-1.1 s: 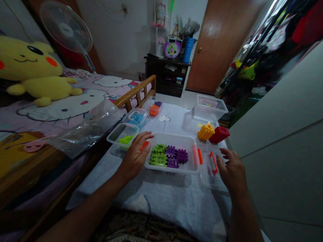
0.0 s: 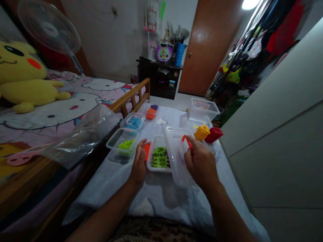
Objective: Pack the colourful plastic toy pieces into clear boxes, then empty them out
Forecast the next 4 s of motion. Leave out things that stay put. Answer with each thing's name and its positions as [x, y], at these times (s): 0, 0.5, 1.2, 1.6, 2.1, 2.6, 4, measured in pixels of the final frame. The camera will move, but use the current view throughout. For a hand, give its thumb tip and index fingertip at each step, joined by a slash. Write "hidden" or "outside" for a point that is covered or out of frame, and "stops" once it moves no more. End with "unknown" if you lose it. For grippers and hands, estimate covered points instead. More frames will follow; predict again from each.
clear lid with orange handle: [181, 155] [167, 153] [168, 151] [170, 151] [171, 153] stops
left hand: [142, 147]/[146, 141] [143, 148]/[149, 142] [143, 148]/[149, 142] [145, 149]/[149, 141] [148, 150]/[150, 141] [149, 149]/[142, 141] [159, 154]/[154, 140]
right hand: [190, 150]/[185, 136] [169, 151]/[166, 139] [179, 145]/[171, 144] [178, 147]/[171, 148] [179, 153]/[172, 146] [193, 155]/[206, 146] [191, 157]/[192, 144]

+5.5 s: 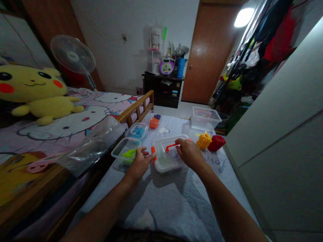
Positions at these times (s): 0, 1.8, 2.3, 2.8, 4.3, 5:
clear box with orange latches: [172, 159] hidden [169, 128] [170, 127] [170, 122] [170, 122]
clear lid with orange handle: [172, 151] hidden [171, 119] [171, 119] stops
right hand: [179, 147]/[175, 145] [188, 157]/[186, 156] [187, 158]/[185, 157] [187, 159]/[184, 158] [216, 124]/[214, 121] [225, 133]/[224, 126]

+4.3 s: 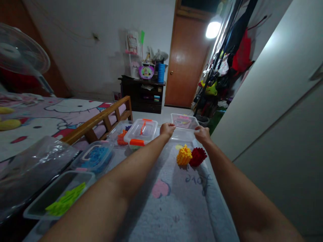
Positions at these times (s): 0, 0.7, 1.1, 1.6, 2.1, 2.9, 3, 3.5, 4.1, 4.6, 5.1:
clear box with pink label: [185, 128] [170, 148] [151, 190] [147, 197] [148, 194] [148, 194] [148, 194] [148, 194] [149, 193] stops
yellow toy pieces stack: [185, 153] [185, 153] [185, 153] [185, 153] [185, 153] [184, 153] [184, 153] [183, 152] [157, 167] [134, 201] [129, 204]
left hand: [176, 128]/[175, 127] [149, 164]/[145, 154] [114, 231]/[113, 228] [108, 234]/[111, 211] [96, 219]/[113, 189] [102, 223]/[121, 184] [98, 231]/[118, 187] [111, 235]/[120, 193] [113, 239]/[121, 195] stops
right hand: [196, 133]/[195, 129] [203, 157]/[201, 147] [183, 217]/[180, 210] [182, 220]/[178, 211] [189, 163]/[191, 145] [184, 161]/[182, 140] [184, 161]/[181, 142] [184, 158]/[181, 149] [158, 179]/[151, 160] [134, 212]/[137, 195] [131, 216]/[131, 196]

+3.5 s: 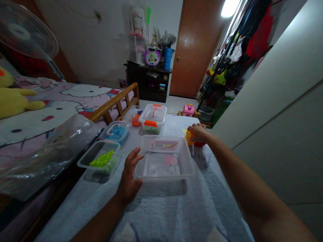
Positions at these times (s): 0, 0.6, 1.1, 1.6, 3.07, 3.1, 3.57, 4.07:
yellow toy pieces stack: [190, 134] [172, 139] [151, 166] [147, 168] stops
yellow toy pieces stack: [189, 139] [189, 139] [189, 139] [189, 139] [189, 137] [189, 137] [190, 137] [163, 152]
right hand: [191, 139]/[188, 132] [173, 148]/[166, 135] [152, 173]/[152, 163] [149, 175]/[147, 163] [191, 144]/[187, 135] [191, 143]/[188, 136] [193, 139]/[189, 133] [168, 160]/[163, 148]

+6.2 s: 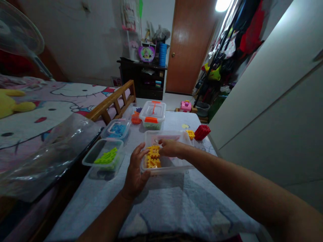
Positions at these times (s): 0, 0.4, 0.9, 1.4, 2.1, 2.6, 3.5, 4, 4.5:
yellow toy pieces stack: [190, 135] [190, 135] [188, 135] [186, 131] [164, 158] [164, 160] [167, 163] stops

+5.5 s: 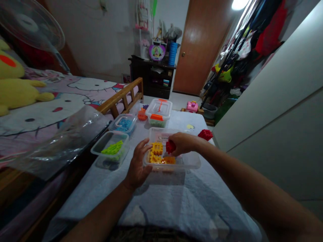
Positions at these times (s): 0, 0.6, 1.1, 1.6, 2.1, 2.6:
red toy pieces stack: [171, 147] [169, 151] [168, 151] [167, 150] [167, 153] [169, 150]

